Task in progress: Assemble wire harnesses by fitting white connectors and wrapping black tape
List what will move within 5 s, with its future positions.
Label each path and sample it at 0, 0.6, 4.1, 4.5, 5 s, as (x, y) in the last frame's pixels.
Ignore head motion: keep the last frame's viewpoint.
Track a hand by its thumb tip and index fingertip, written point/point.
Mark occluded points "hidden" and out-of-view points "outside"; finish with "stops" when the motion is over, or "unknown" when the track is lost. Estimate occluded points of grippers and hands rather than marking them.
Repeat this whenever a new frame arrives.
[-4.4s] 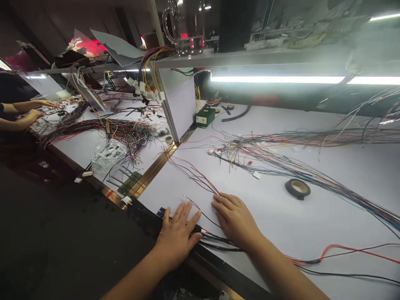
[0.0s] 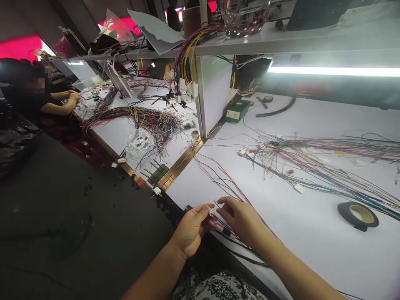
red and black wire harness with white connectors: (253, 253) (251, 260) (288, 263) stops
left hand: (209, 206)/(213, 207) (213, 211)/(216, 209) (299, 211)/(306, 191) (299, 199)/(295, 178) (286, 202)/(285, 183)
right hand: (221, 207)/(218, 208) (224, 217)/(225, 223) (311, 124)/(317, 115) (355, 178)/(349, 166) (389, 226)/(374, 208)

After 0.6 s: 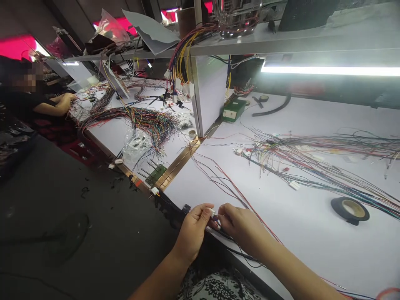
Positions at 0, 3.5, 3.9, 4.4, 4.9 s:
black tape roll: (350, 209) (350, 209) (350, 209) (350, 209) (317, 217)
red and black wire harness with white connectors: (249, 257) (306, 265) stops
left hand: (210, 209)/(213, 208) (295, 207)/(301, 187) (294, 196)/(290, 175) (282, 199)/(281, 181) (332, 235)/(336, 214)
right hand: (221, 215)/(222, 220) (306, 123)/(310, 114) (347, 175)/(342, 163) (380, 219)/(365, 203) (376, 205)/(369, 206)

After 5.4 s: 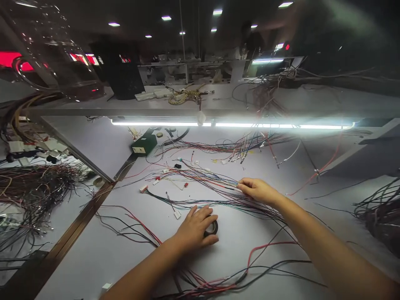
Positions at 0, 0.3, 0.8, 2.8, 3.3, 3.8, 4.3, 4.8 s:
bunch of thin red, blue and black wires: (241, 186) (236, 204) (238, 194) hidden (231, 261) (181, 256) (153, 254) (144, 252)
left hand: (218, 241)/(218, 218) (219, 214)/(223, 198) (225, 208)/(228, 207) (195, 195)/(196, 174) (215, 202)/(228, 213) (160, 173)/(168, 180) (116, 172)/(123, 174) (73, 182)/(80, 182)
right hand: (238, 188)/(240, 193) (234, 208)/(236, 212) (238, 198)/(235, 199) unknown

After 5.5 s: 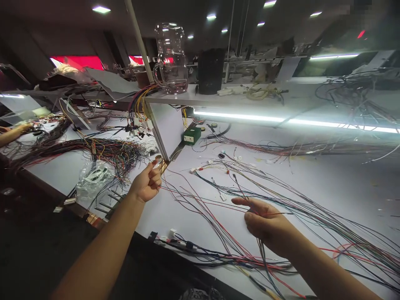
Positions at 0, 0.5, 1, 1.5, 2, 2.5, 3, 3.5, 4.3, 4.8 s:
bunch of thin red, blue and black wires: (247, 210) (290, 219) (262, 212) (241, 206) (250, 221) (231, 220) (224, 217) (214, 200) (218, 197) (221, 194)
left hand: (153, 164)/(157, 161) (136, 175)/(140, 175) unknown
right hand: (242, 211)/(232, 203) (316, 177)/(311, 203) unknown

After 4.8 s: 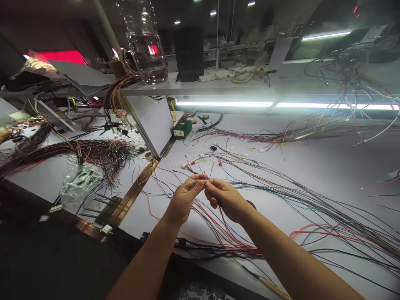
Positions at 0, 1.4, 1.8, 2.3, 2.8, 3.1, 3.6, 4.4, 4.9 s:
bunch of thin red, blue and black wires: (209, 190) (211, 201) (204, 237) (237, 220) (257, 224) (263, 225) (282, 241) (258, 249) (254, 248)
left hand: (202, 183)/(209, 185) (201, 183)/(209, 185) (196, 231)/(203, 244) (171, 204)/(179, 201) (237, 228)/(243, 224) (234, 231)/(244, 224) (231, 224)/(236, 224) (242, 242)/(245, 245) (245, 259)/(250, 265)
right hand: (207, 185)/(206, 192) (232, 202)/(224, 210) (224, 219)/(213, 205) (242, 183)/(233, 185) (265, 180)/(255, 180) (277, 180)/(265, 178) (280, 212)/(276, 223) (257, 247)/(262, 242) (255, 244)/(263, 255)

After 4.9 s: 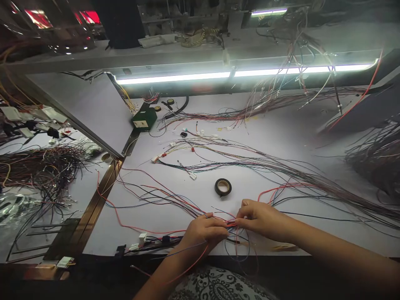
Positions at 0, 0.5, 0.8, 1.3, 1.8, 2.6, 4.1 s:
red and black wire harness with white connectors: (220, 227) (219, 228) (218, 229) (218, 229) (218, 229) (222, 233) (226, 235)
bunch of thin red, blue and black wires: (233, 223) (233, 204) (231, 214) (206, 219) (171, 225) (166, 231) (186, 233)
left hand: (226, 237)/(231, 239) (224, 235)/(230, 236) (216, 219)/(221, 211) (188, 203)/(192, 206) (120, 226)/(129, 224) (139, 252)/(140, 240) (149, 244)/(153, 237)
right hand: (232, 220)/(240, 227) (247, 152)/(250, 152) (254, 166)/(259, 152) (231, 223)/(222, 220) unknown

